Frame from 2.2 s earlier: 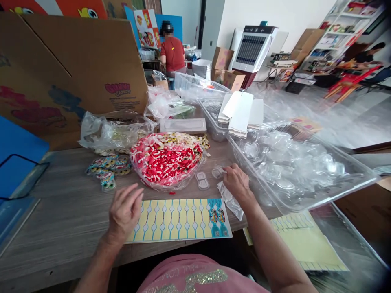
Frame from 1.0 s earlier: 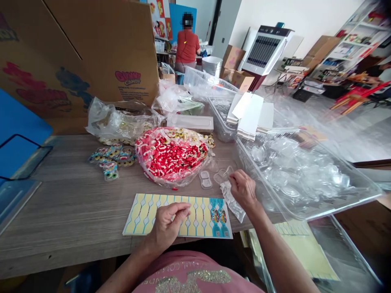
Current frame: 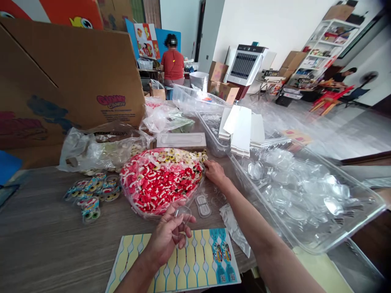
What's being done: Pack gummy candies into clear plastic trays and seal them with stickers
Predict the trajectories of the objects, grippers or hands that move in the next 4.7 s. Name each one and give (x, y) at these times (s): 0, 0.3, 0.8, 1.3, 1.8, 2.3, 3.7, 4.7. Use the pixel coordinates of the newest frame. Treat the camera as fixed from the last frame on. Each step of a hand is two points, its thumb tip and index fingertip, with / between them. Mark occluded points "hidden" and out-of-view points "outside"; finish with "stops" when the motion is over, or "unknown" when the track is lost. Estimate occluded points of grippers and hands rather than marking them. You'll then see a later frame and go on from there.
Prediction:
clear plastic tray: (182, 220) (181, 223) (190, 233) (181, 243) (176, 255) (175, 256) (169, 241) (180, 240)
yellow gummy eyes: (205, 164) (213, 171) (202, 193) (181, 232) (179, 237) (176, 243) (169, 231) (181, 229)
red gummy mouth: hidden hidden hidden hidden hidden hidden (191, 188) (178, 251)
left hand: (185, 215)/(183, 203) (185, 216)/(185, 208) (186, 213)/(192, 210) (172, 217)/(186, 213) (167, 228)/(183, 219) (165, 231)/(179, 225) (169, 231)/(168, 218) (186, 236)/(179, 217)
right hand: (209, 167)/(205, 166) (215, 173)/(211, 169) (193, 212)/(188, 216) (186, 223)/(180, 221) (177, 233)/(174, 239) (178, 231)/(171, 233) (192, 190)/(191, 191) (238, 215)/(236, 216)

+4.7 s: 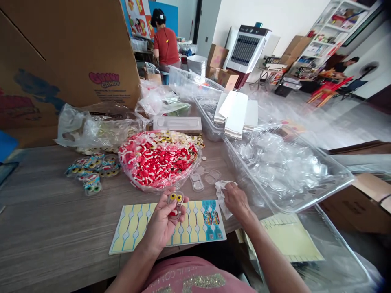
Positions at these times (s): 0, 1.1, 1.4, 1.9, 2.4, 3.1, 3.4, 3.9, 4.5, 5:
clear plastic tray: (175, 206) (169, 199) (167, 202) (166, 208) (176, 209) (196, 219) (196, 209) (193, 203) stops
yellow gummy eyes: (175, 198) (168, 192) (164, 196) (165, 202) (177, 205) (199, 217) (196, 204) (194, 198) stops
red gummy mouth: (173, 214) (169, 206) (169, 210) hidden hidden hidden hidden hidden hidden hidden
clear plastic lid: (224, 188) (198, 176) (172, 194) (167, 205) (176, 207) (198, 218) (196, 207) (194, 201) stops
left hand: (180, 202)/(174, 189) (159, 188)/(167, 185) (156, 192)/(163, 187) (176, 208)/(164, 186) (180, 213)/(168, 188) (199, 219)/(199, 222) (198, 207)/(198, 208) (194, 201)/(195, 201) (199, 201)/(199, 200) (197, 199)/(197, 198)
right hand: (227, 190)/(226, 191) (198, 178)/(196, 175) (176, 193)/(172, 188) (171, 200)/(164, 196) (175, 200)/(169, 195) (211, 207)/(207, 204) (212, 207)/(204, 207) (210, 205)/(205, 205) (208, 201)/(205, 204) (207, 204)/(205, 208)

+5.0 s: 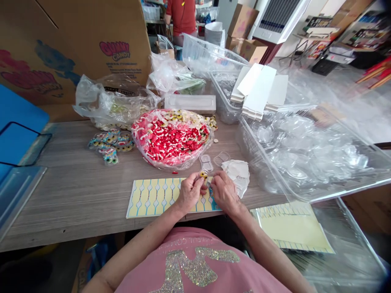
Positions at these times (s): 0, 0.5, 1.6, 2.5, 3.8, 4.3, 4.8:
clear plastic tray: (203, 179) (209, 183) (209, 170) (182, 175) (177, 162) (174, 167) (176, 172)
clear plastic lid: (203, 177) (210, 182) (209, 168) (182, 174) (177, 162) (174, 166) (176, 171)
blue printed sticker: (212, 192) (220, 192) (213, 160) (181, 183) (173, 168) (170, 173) (171, 177)
left hand: (205, 177)/(205, 177) (211, 183)/(210, 181) (219, 187)/(217, 188) (184, 174)/(185, 177) (177, 164)/(177, 167) (175, 169)/(174, 175) (172, 175)/(171, 176)
right hand: (214, 184)/(212, 186) (226, 186)/(224, 187) (222, 161)/(219, 158) (190, 171)/(191, 176) (184, 160)/(187, 146) (180, 164)/(175, 164) (175, 178)/(176, 174)

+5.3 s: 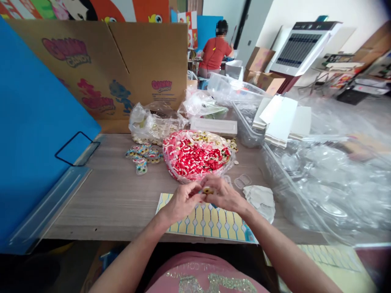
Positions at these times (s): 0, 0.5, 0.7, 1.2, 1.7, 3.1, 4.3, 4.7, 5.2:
clear plastic tray: (206, 192) (191, 179) (191, 180) (183, 184) (190, 185) (183, 190) (130, 159) (122, 168) (122, 168)
yellow gummy eyes: (208, 191) (189, 176) (189, 178) (182, 179) (189, 179) (184, 191) hidden (119, 167) (119, 167)
red gummy mouth: hidden hidden hidden (186, 194) (193, 193) hidden hidden (127, 171) (127, 171)
clear plastic lid: (206, 192) (191, 178) (192, 179) (184, 183) (190, 184) (183, 189) (130, 159) (122, 168) (122, 168)
blue printed sticker: (200, 187) (195, 182) (196, 182) (190, 184) (194, 185) (185, 194) hidden (123, 168) (123, 168)
clear plastic tray: (242, 182) (242, 182) (242, 182) (242, 182) (242, 182) (242, 182) (242, 180) (213, 184) (210, 180)
left hand: (205, 197)/(204, 194) (193, 179)/(191, 179) (194, 180)/(191, 175) (185, 182)/(184, 180) (189, 187)/(187, 182) (187, 195)/(188, 183) (156, 165)/(152, 158) (212, 183)/(211, 178) (212, 173)/(212, 175)
right hand: (201, 196)/(202, 197) (202, 183)/(199, 183) (199, 180)/(196, 186) (196, 187)/(193, 179) (198, 182)/(200, 184) (193, 192)/(188, 198) (245, 180)/(243, 183) (216, 187)/(212, 192) (237, 153)/(233, 154)

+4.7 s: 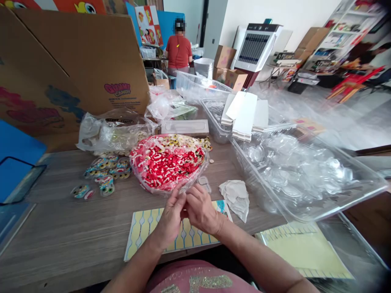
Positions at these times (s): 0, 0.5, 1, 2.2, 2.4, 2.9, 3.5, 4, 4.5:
clear plastic tray: (185, 195) (181, 191) (174, 188) (170, 220) (171, 221) (173, 223) (174, 219) (173, 209) (175, 204)
yellow gummy eyes: hidden (211, 149) (206, 159) (178, 206) (179, 209) hidden hidden (176, 199) (178, 192)
red gummy mouth: hidden hidden hidden hidden hidden hidden hidden (189, 164) (178, 210)
left hand: (185, 193)/(186, 186) (185, 181)/(187, 182) (175, 178)/(180, 174) (167, 196)/(180, 197) (169, 197)/(182, 201) (171, 198)/(183, 200) (173, 199)/(180, 199) (169, 194)/(176, 194) (172, 190)/(179, 185)
right hand: (192, 195)/(189, 201) (213, 152)/(210, 153) (206, 160)/(204, 161) (177, 197)/(173, 198) (177, 198)/(175, 200) (176, 204)/(173, 206) (178, 203)/(174, 204) (189, 165)/(188, 166) (181, 202)/(180, 207)

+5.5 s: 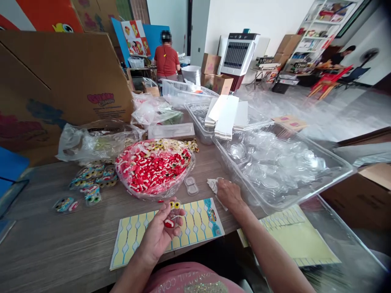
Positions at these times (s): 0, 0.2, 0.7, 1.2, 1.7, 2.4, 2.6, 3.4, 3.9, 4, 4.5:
clear plastic tray: (173, 214) (168, 215) (163, 214) (161, 218) (169, 216) (169, 217) (169, 218) (164, 228) (160, 224) stops
yellow gummy eyes: (175, 204) (170, 205) (165, 204) (163, 208) (170, 207) (171, 207) (171, 208) hidden hidden hidden (158, 217)
red gummy mouth: (169, 223) (164, 224) (159, 224) (157, 228) (165, 225) (165, 226) (166, 227) (162, 236) (159, 231) (158, 232) hidden
clear plastic lid: hidden hidden hidden hidden (194, 156) (208, 172) (207, 172) (158, 214) (159, 216) (160, 218) (159, 221)
left hand: (172, 206)/(174, 200) (168, 207)/(170, 200) (162, 208)/(164, 200) (162, 209)/(164, 203) (170, 208)/(171, 201) (170, 208)/(173, 201) (170, 208)/(173, 202) (157, 204)/(178, 210) (154, 205)/(168, 211) (156, 206)/(168, 214) (160, 230)/(168, 210)
right hand: (219, 184)/(218, 186) (213, 181)/(213, 181) (237, 158)/(234, 144) unknown

